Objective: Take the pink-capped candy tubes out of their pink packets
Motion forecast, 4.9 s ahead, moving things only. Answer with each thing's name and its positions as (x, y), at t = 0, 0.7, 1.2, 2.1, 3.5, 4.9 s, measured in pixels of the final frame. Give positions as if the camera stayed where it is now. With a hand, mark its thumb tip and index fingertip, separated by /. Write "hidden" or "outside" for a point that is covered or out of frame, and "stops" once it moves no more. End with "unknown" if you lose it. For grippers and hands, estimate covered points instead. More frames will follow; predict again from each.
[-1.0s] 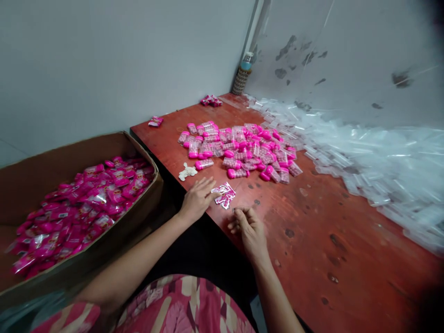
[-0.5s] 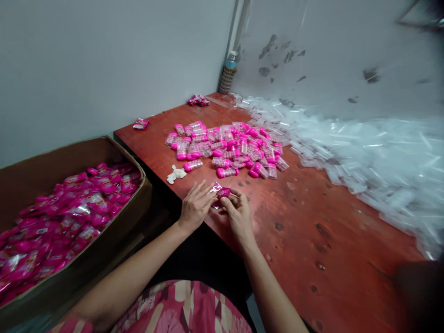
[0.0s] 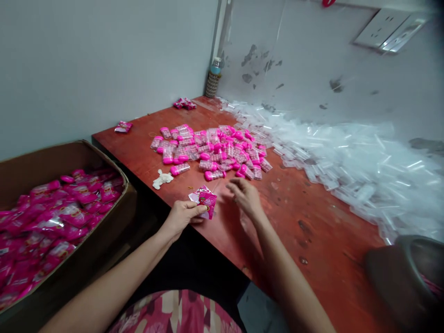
pink printed packet: (207, 203) (198, 200) (201, 199) (208, 197) hidden hidden
pink printed packet: hidden hidden hidden hidden (205, 198) (194, 198)
pink-capped candy tube: (246, 172) (237, 191) (210, 214) (210, 211) hidden hidden
left hand: (207, 207)/(207, 210) (197, 193)/(198, 195) (201, 194)/(200, 197) (214, 207)/(212, 215) (198, 198)/(203, 195) (189, 196)/(189, 199)
right hand: (231, 184)/(229, 182) (240, 197)/(245, 195) (211, 219)/(214, 219) (213, 214)/(214, 215) (213, 202)/(214, 199) (246, 177)/(242, 176)

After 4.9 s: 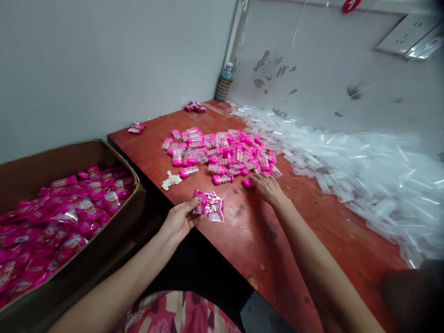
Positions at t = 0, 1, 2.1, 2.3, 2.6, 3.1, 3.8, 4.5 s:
pink printed packet: (201, 202) (210, 204) (213, 205) (216, 208) (216, 205) (217, 203) (222, 201) (220, 200)
pink-capped candy tube: (250, 183) (218, 228) (227, 221) (225, 221) (223, 219) (226, 219) (224, 219) (221, 217)
left hand: (197, 199)/(197, 202) (207, 197)/(209, 202) (212, 202)/(211, 204) (214, 203)/(214, 208) (216, 203)/(216, 209) (217, 205)/(216, 209) (226, 212)/(226, 221) (220, 211)/(222, 217)
right hand: (254, 183)/(250, 182) (221, 231)/(222, 227) (228, 226)/(231, 222) (227, 224)/(230, 220) (224, 224)/(226, 220) (226, 224)/(229, 220) (221, 225)/(222, 224) (221, 227)/(222, 222)

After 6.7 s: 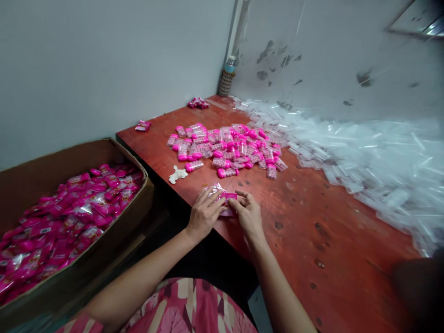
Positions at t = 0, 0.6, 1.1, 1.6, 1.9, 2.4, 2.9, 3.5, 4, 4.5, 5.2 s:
pink printed packet: (228, 201) (205, 196) (200, 195) (200, 192) (209, 192) (215, 191) (217, 191) (202, 191) hidden hidden hidden
pink printed packet: hidden hidden hidden hidden hidden hidden hidden hidden (226, 203) (230, 201) (212, 199)
pink-capped candy tube: (227, 172) (227, 172) (224, 176) (220, 200) (220, 206) (222, 206) (221, 203) (204, 196) hidden hidden hidden
left hand: (224, 208)/(227, 196) (206, 196)/(207, 200) (201, 193)/(201, 197) (199, 186)/(201, 189) (208, 187)/(209, 192) (219, 194)/(217, 202) (223, 201)/(221, 207) (202, 197)/(205, 201) (228, 215)/(230, 206) (227, 207)/(227, 196) (211, 199)/(211, 203)
right hand: (232, 198)/(236, 192) (225, 192)/(228, 186) (229, 178)/(227, 173) (221, 204)/(221, 204) (217, 211)/(218, 210) (217, 213)/(217, 215) (217, 211)/(218, 215) (217, 211)/(222, 208) (244, 209)/(243, 209) (234, 199)/(237, 193) (246, 170)/(236, 162)

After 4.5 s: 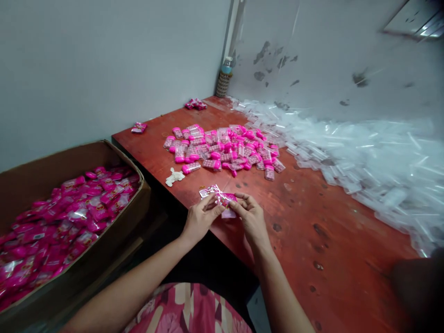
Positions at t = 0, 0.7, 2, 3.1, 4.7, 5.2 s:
pink printed packet: (227, 203) (209, 202) (226, 205) (233, 230) (171, 169) (183, 175)
pink-capped candy tube: hidden hidden (231, 196) (234, 218) (166, 160) (177, 163)
left hand: (224, 209)/(223, 198) (207, 202)/(207, 206) (230, 210)/(231, 215) (238, 236)/(234, 239) (176, 165)/(175, 166) unknown
right hand: (231, 201)/(234, 195) (243, 171)/(233, 163) (247, 187)/(226, 187) (242, 216)/(236, 204) unknown

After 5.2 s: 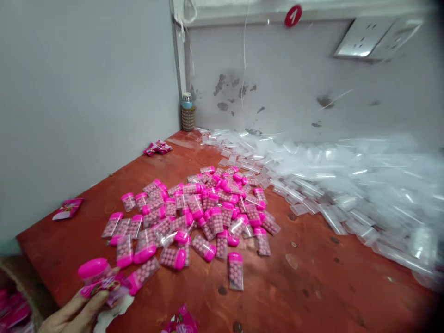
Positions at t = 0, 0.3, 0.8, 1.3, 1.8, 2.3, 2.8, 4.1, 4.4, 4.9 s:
pink-capped candy tube: (100, 316) outside outside outside outside outside outside hidden outside outside

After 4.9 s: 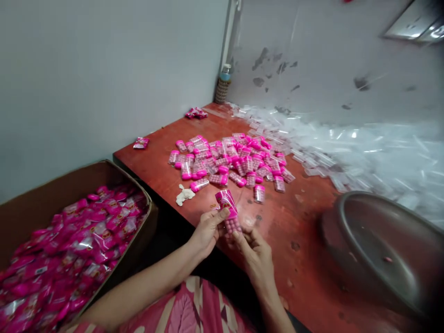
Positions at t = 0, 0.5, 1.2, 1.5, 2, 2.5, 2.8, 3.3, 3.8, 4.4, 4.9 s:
pink printed packet: (226, 203) (221, 206) (218, 209) (226, 210) (223, 212) (222, 213) (225, 213) (222, 215) stops
pink-capped candy tube: (232, 222) (226, 224) (220, 229) (225, 229) (223, 231) (225, 233) (227, 231) (224, 233) (222, 235) stops
left hand: (231, 210)/(232, 216) (222, 213)/(227, 220) (226, 219)/(228, 223) (221, 217)/(228, 228) (220, 214)/(226, 227) (224, 228)/(229, 234) (219, 227)/(222, 225) (214, 225)/(218, 231) (211, 227)/(215, 231) (212, 224)/(216, 226) (210, 225)/(213, 229)
right hand: (236, 233)/(233, 226) (230, 235)/(230, 230) (222, 240)/(223, 236) (226, 236)/(226, 237) (226, 236)/(225, 238) (231, 236)/(229, 241) (231, 236)/(229, 238) (227, 239)/(227, 238) (224, 242)/(225, 241) (226, 238)/(226, 237) (222, 239)/(224, 238)

